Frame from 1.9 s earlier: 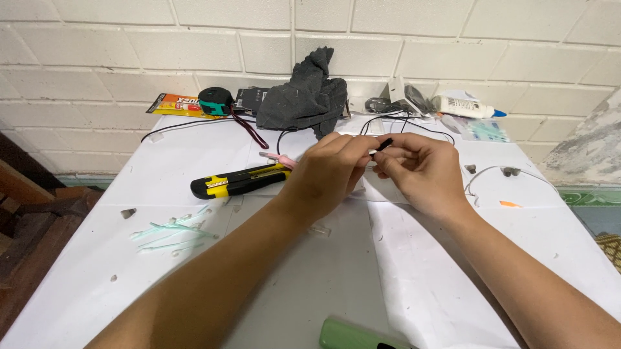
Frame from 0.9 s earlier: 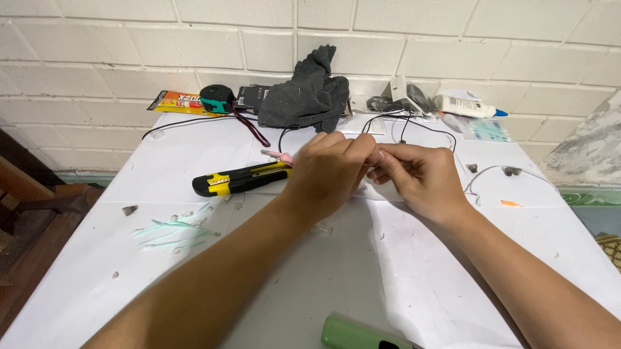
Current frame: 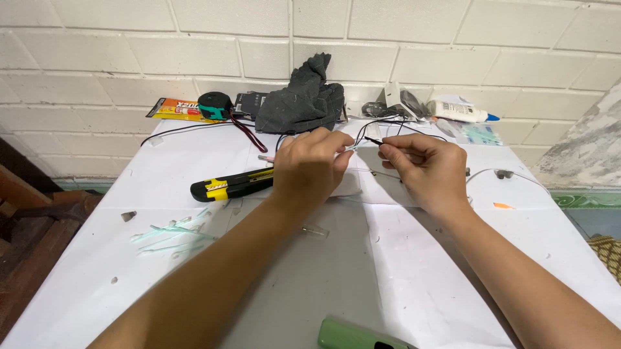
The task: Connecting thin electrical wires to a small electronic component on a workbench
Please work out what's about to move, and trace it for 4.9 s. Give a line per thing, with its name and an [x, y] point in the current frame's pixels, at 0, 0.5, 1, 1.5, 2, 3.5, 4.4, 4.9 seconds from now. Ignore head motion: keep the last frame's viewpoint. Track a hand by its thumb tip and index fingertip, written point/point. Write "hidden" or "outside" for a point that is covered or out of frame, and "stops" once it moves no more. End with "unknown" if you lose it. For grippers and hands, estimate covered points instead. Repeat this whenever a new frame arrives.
small flat black component: [374, 142] [377, 141] [377, 142] [415, 118] [382, 131] [379, 132] stops
mint green cotton swab: [349, 148] [357, 151] [365, 153] [373, 156] [370, 146] [361, 150] [357, 144] [358, 151]
left hand: [346, 148]/[344, 145] [357, 153]/[356, 155] [358, 159]/[356, 164] [362, 158]/[359, 169] [358, 155]/[358, 154] [354, 152]/[355, 153] [347, 147]/[349, 149] [352, 152]/[353, 156]
right hand: [388, 149]/[386, 141] [389, 147]/[389, 145] [396, 145]/[393, 145] [427, 128]/[428, 125] [396, 139]/[396, 139] [389, 141]/[386, 142] [390, 138]/[386, 140] [384, 143]/[381, 144]

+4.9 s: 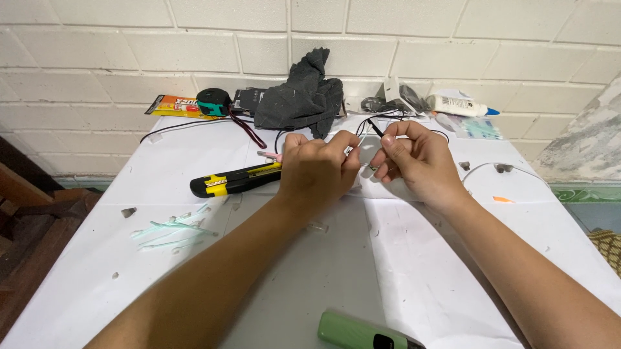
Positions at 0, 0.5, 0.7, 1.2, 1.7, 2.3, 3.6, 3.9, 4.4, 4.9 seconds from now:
small flat black component: [376, 128] [376, 129] [376, 130] [373, 131] [374, 133] [361, 151] [377, 138] [400, 127] [378, 140] [370, 149]
left hand: [350, 146]/[352, 151] [349, 143]/[349, 147] [347, 142]/[348, 147] [349, 145]/[347, 149] [348, 144]/[347, 147] [348, 147]/[348, 149] [362, 149]/[355, 160] [362, 151]/[356, 159] [357, 151]/[351, 159] [356, 153]/[349, 164]
right hand: [382, 138]/[380, 139] [389, 140]/[386, 139] [389, 141]/[385, 139] [386, 143]/[382, 142] [382, 146]/[379, 145] [381, 142]/[377, 150] [380, 149]/[387, 123] [399, 140]/[408, 114] [382, 153]/[382, 137] [375, 165]/[368, 143]

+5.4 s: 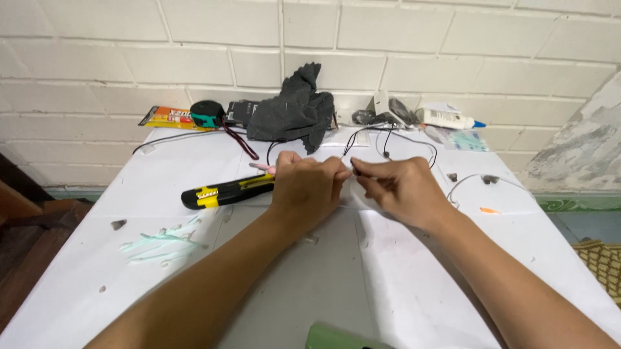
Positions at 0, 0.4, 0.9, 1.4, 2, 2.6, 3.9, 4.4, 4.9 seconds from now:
small flat black component: [354, 169] [348, 168] [366, 159] [383, 147] [367, 153] [363, 164] hidden [346, 174] [356, 166]
left hand: [341, 172]/[336, 180] [343, 172]/[341, 178] [350, 173]/[357, 171] [353, 176]/[356, 173] [353, 170]/[351, 173] [348, 175]/[346, 176] [338, 186]/[339, 187] [343, 175]/[332, 184] [349, 178]/[338, 181]
right hand: [365, 182]/[354, 164] [364, 184]/[347, 163] [371, 170]/[366, 155] [387, 159]/[384, 147] [372, 165]/[369, 146] [370, 170]/[362, 160] [359, 180]/[348, 179] [360, 181]/[345, 169] [359, 176]/[360, 158]

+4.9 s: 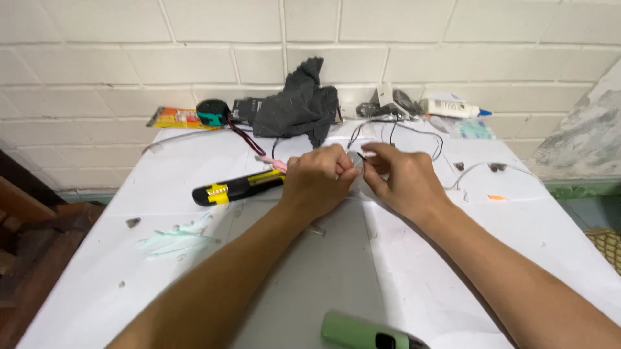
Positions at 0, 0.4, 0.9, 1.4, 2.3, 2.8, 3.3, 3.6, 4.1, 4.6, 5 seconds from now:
small flat black component: [362, 157] [365, 152] [365, 150] [367, 151] [367, 149] [367, 150] [363, 151] [367, 155] [367, 156] [368, 153] [375, 143]
mint green cotton swab: [355, 164] [358, 162] [360, 160] [357, 160] [361, 152] [361, 156] [357, 157] [359, 158] [365, 156] [366, 155] [359, 149]
left hand: [356, 169]/[344, 173] [355, 167]/[351, 171] [353, 162]/[351, 170] [358, 161]/[355, 161] [356, 152]/[352, 165] [354, 158]/[352, 168] [347, 157]/[343, 174] [351, 159]/[344, 173] [362, 153]/[355, 163] [345, 159]/[363, 145] [348, 149]/[350, 142]
right hand: [365, 167]/[366, 149] [375, 162]/[369, 151] [373, 160]/[373, 153] [374, 159]/[371, 152] [376, 165]/[368, 147] [374, 166]/[368, 148] [369, 166]/[364, 150] [370, 170]/[367, 152] [368, 172]/[365, 150] [367, 168]/[367, 150] [379, 152]/[379, 140]

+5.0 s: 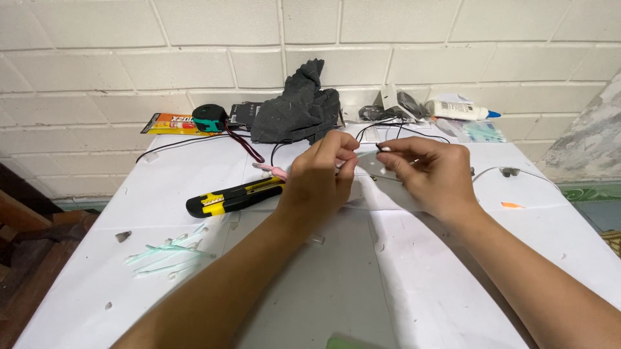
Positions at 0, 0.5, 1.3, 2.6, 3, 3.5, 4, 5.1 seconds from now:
small flat black component: [379, 149] [414, 124] [383, 189] [383, 189] [383, 189] [383, 189] [383, 189] [378, 183]
mint green cotton swab: [363, 156] [368, 156] [375, 155] [370, 155] [375, 158] [396, 131] [377, 152] hidden
left hand: [350, 156]/[353, 149] [360, 173]/[366, 169] [354, 166]/[360, 156] [356, 158]/[358, 158] [358, 161]/[361, 158] [357, 158]/[351, 142] [357, 155]/[354, 164] [349, 146]/[346, 146]
right hand: [384, 158]/[384, 146] [417, 129]/[418, 120] [385, 160]/[384, 136] [389, 148]/[384, 161] [389, 146]/[391, 178] [407, 131]/[411, 168] [399, 139]/[401, 172] [383, 187]/[384, 181]

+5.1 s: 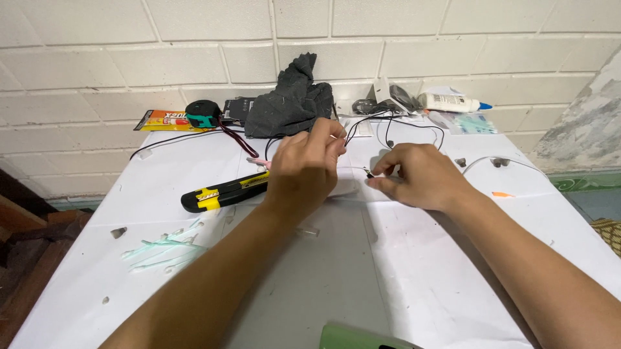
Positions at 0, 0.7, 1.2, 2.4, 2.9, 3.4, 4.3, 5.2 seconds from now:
small flat black component: [371, 175] [359, 164] [361, 158] [371, 148] [369, 152] [369, 148] [365, 152] [367, 154]
mint green cotton swab: hidden [352, 149] [350, 149] [351, 155] [356, 159] [361, 156] [364, 160] [345, 154]
left hand: [341, 139]/[338, 139] [353, 152]/[359, 153] [348, 153]/[355, 153] [362, 154]/[363, 151] [364, 158]/[358, 160] [356, 156]/[356, 156] [354, 157]/[359, 160] [357, 148]/[350, 143]
right hand: [376, 179]/[377, 173] [365, 171]/[359, 160] [368, 160]/[366, 137] [371, 166]/[370, 138] [372, 175]/[372, 134] [366, 173]/[370, 131] [363, 169]/[366, 134] [368, 160]/[362, 157]

